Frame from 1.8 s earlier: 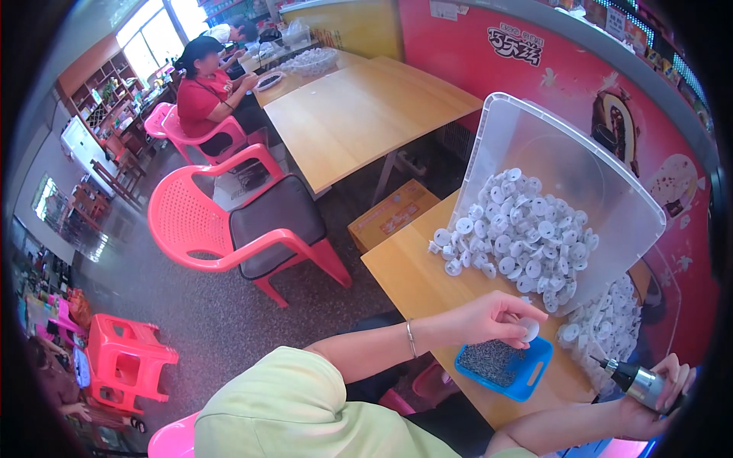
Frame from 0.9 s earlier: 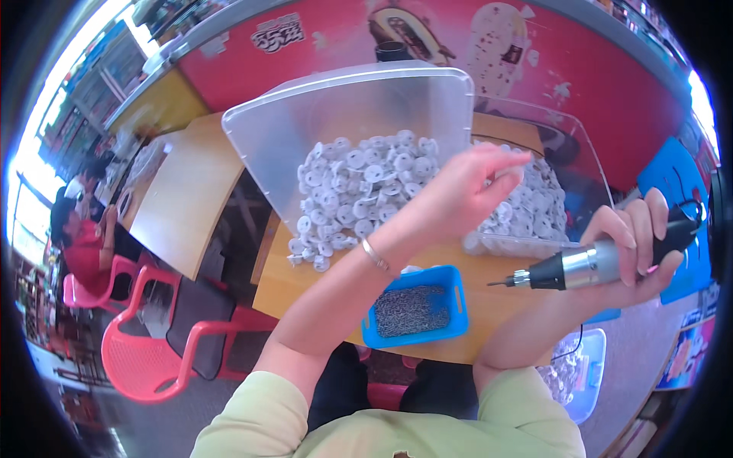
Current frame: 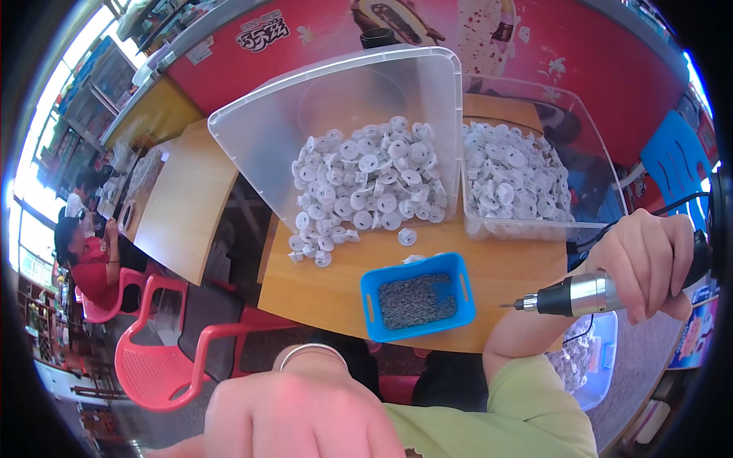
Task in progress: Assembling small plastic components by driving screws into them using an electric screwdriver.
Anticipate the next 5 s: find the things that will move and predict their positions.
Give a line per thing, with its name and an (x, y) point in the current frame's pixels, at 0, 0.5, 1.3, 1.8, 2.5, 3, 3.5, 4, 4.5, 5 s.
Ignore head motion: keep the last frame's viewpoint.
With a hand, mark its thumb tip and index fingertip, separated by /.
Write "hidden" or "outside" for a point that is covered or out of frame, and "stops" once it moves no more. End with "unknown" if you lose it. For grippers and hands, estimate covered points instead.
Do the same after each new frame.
silver and black electric screwdriver: (596, 293) (602, 299) (598, 297) (596, 295) (591, 292) (534, 263) (534, 257) (534, 263) (530, 255) (542, 249)
small metal screw: hidden hidden hidden hidden (440, 293) (447, 285) (451, 283) (454, 285) (451, 277) (441, 274)
left hand: outside outside (425, 308)/(438, 293) (426, 302)/(427, 299) (427, 298)/(436, 291) (437, 289)/(443, 252) (444, 286)/(448, 245) (448, 288)/(453, 247) (445, 280)/(448, 238) (437, 280)/(421, 216)
right hand: (686, 310)/(678, 274) (689, 312)/(682, 282) (690, 303)/(677, 303) (685, 299)/(675, 286) (689, 299)/(685, 272) (647, 291)/(625, 210) (647, 276)/(622, 202) (649, 290)/(625, 211) (648, 293)/(624, 204) (654, 267)/(628, 198)

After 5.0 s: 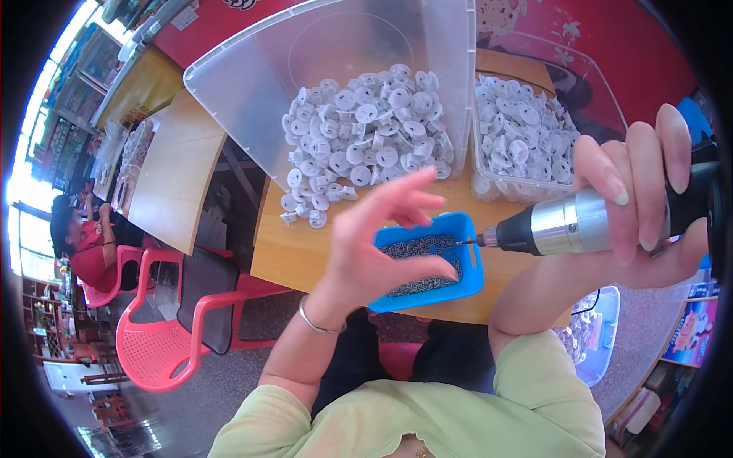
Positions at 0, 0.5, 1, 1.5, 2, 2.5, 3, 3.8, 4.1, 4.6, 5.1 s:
silver and black electric screwdriver: (582, 221) (597, 221) (600, 222) (592, 209) (588, 207) (588, 208) (583, 209) (582, 221) (583, 228) (584, 237) (583, 235)
white round plastic component: (412, 195) (413, 195) (413, 198) (422, 214) (441, 227) (444, 229) (447, 229) (450, 234) (450, 241) stops
small metal screw: (458, 243) (469, 245) (473, 247) (452, 222) (452, 217) (452, 219) (451, 219) (456, 223) (457, 231) stops
left hand: (447, 247)/(431, 171) (410, 197)/(419, 184) (409, 197)/(418, 188) (406, 213)/(424, 188) (420, 225)/(442, 202) (423, 225)/(446, 202) (427, 227)/(449, 204) (431, 230)/(451, 210) (432, 236)/(452, 213) (434, 240)/(455, 217) (436, 240)/(457, 217)
right hand: (700, 264)/(678, 177) (704, 252)/(685, 171) (706, 247)/(686, 171) (699, 248)/(680, 167) (695, 245)/(680, 177) (695, 249)/(679, 178) (695, 255)/(680, 180) (689, 284)/(679, 188) (687, 293)/(680, 187) (680, 318)/(680, 200) (672, 336)/(680, 206)

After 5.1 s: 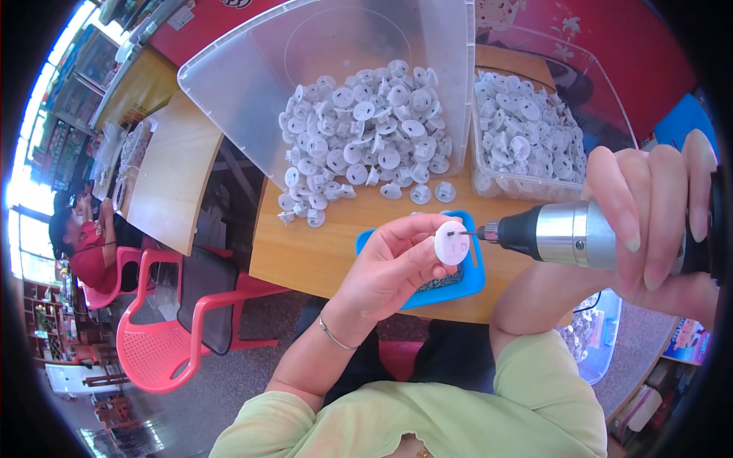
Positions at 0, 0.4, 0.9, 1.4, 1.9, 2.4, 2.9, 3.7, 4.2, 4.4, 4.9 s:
silver and black electric screwdriver: (586, 235) (585, 230) (582, 230) (586, 225) (590, 221) (595, 216) (595, 217) (608, 212) (633, 218) (628, 221) (610, 226)
white round plastic component: (451, 243) (447, 240) (447, 242) (451, 241) (452, 239) (454, 237) (455, 237) (427, 220) hidden hidden hidden
small metal screw: (459, 234) (452, 232) (447, 236) (449, 232) (452, 228) (454, 226) (457, 226) (432, 210) hidden hidden hidden
left hand: (433, 240)/(455, 215) (429, 234)/(451, 211) (428, 238)/(451, 217) (433, 238)/(453, 213) (438, 240)/(450, 213) (441, 236)/(453, 209) (438, 240)/(451, 211) (408, 221)/(424, 206) (478, 136)/(484, 109) (441, 185)/(447, 177) (448, 189)/(457, 183)
right hand: (678, 341)/(688, 204) (686, 335)/(692, 187) (685, 346)/(697, 192) unknown

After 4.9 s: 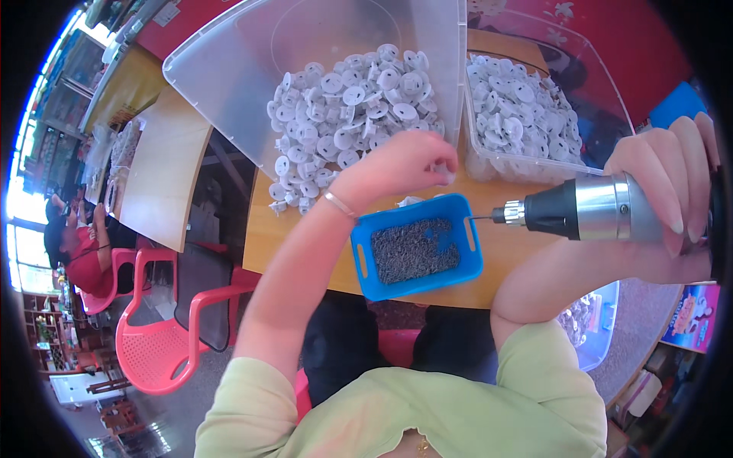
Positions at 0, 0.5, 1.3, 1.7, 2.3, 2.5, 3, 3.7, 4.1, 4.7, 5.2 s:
silver and black electric screwdriver: (616, 207) (545, 246) (483, 188) (480, 181) (488, 176) (486, 175) (525, 198) (571, 237) (552, 237) (544, 250) (537, 255)
white round plastic component: (441, 169) (389, 157) (382, 173) (387, 181) (391, 214) (392, 217) (412, 237) (393, 216) (392, 217) (395, 222) (401, 229)
left hand: (442, 172)/(451, 166) (377, 152)/(391, 136) (367, 168)/(381, 151) (372, 171)/(391, 152) (420, 211)/(424, 209) (422, 218)/(425, 212) (433, 246)/(438, 230) (418, 210)/(424, 213) (413, 198)/(424, 210) (415, 194)/(423, 212) (414, 191)/(432, 203)

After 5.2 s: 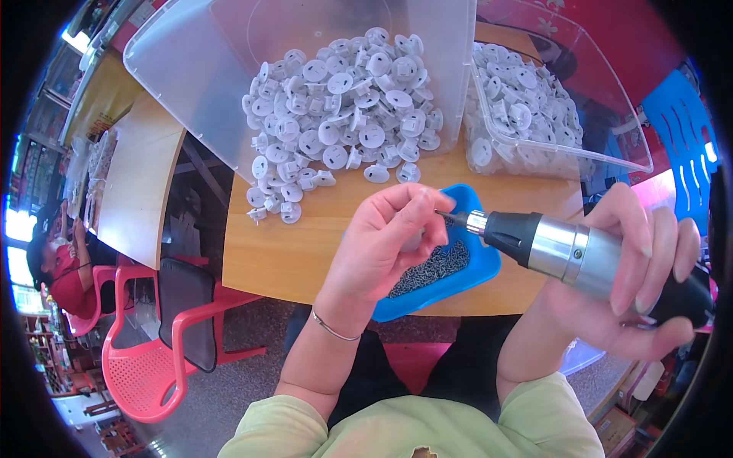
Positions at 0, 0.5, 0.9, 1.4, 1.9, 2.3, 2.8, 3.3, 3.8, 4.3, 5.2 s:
silver and black electric screwdriver: (578, 255) (604, 233) (600, 228) (597, 230) (594, 229) (590, 243) (589, 247) (591, 247) (610, 252) (612, 245) (636, 243)
white round plastic component: (410, 235) (433, 205) (437, 200) (447, 215) (448, 220) (448, 219) (450, 222) (451, 227) (445, 224) (431, 205) (506, 146)
small metal screw: (440, 213) (454, 218) (455, 212) (451, 214) (451, 215) (450, 213) (449, 215) (450, 219) (443, 215) (426, 198) hidden
left hand: (423, 188)/(444, 202) (421, 194)/(441, 172) (423, 194)/(439, 166) (436, 207)/(451, 195) (436, 209)/(451, 197) (437, 212)/(449, 198) (440, 214)/(450, 204) (438, 219)/(449, 210) (425, 206)/(437, 211) (413, 187)/(434, 180) (515, 154)/(523, 128)
right hand: (677, 339)/(678, 266) (701, 260)/(684, 225) (696, 249)/(683, 213) (696, 255)/(683, 214) (694, 252)/(681, 212) (690, 295)/(683, 234) (689, 294)/(684, 239) (689, 296)/(688, 242) (705, 304)/(708, 250) (696, 288)/(692, 237) unknown

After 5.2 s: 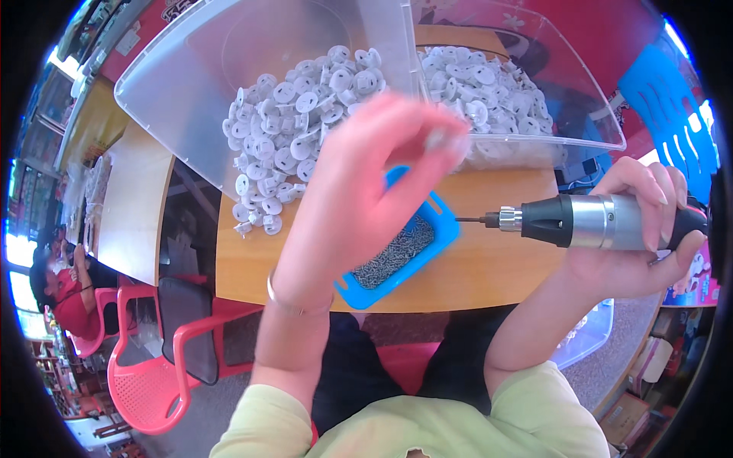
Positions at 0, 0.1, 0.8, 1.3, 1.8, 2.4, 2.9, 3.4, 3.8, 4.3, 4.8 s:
silver and black electric screwdriver: (601, 221) (608, 226) (609, 228) (604, 222) (592, 223) (564, 234) (556, 233) (555, 231) (552, 234) (549, 240) (562, 233)
white round plastic component: (444, 142) (492, 78) hidden hidden hidden hidden hidden hidden hidden hidden hidden
left hand: (452, 149)/(461, 123) (482, 97)/(485, 74) (400, 289)/(404, 277) (387, 246)/(386, 242) (409, 217)/(412, 208) (390, 212)/(387, 204) (391, 210)/(386, 206) (394, 213)/(389, 210) (396, 214)/(391, 210) (399, 218)/(394, 209) (326, 189)/(331, 162)
right hand: (697, 242)/(684, 207) (704, 250)/(689, 209) (700, 247)/(687, 210) (694, 236)/(682, 204) (688, 232)/(676, 198) (672, 275)/(669, 210) (674, 279)/(661, 213) (672, 277)/(660, 211) (669, 289)/(660, 217) (662, 308)/(664, 224) (672, 281)/(669, 213)

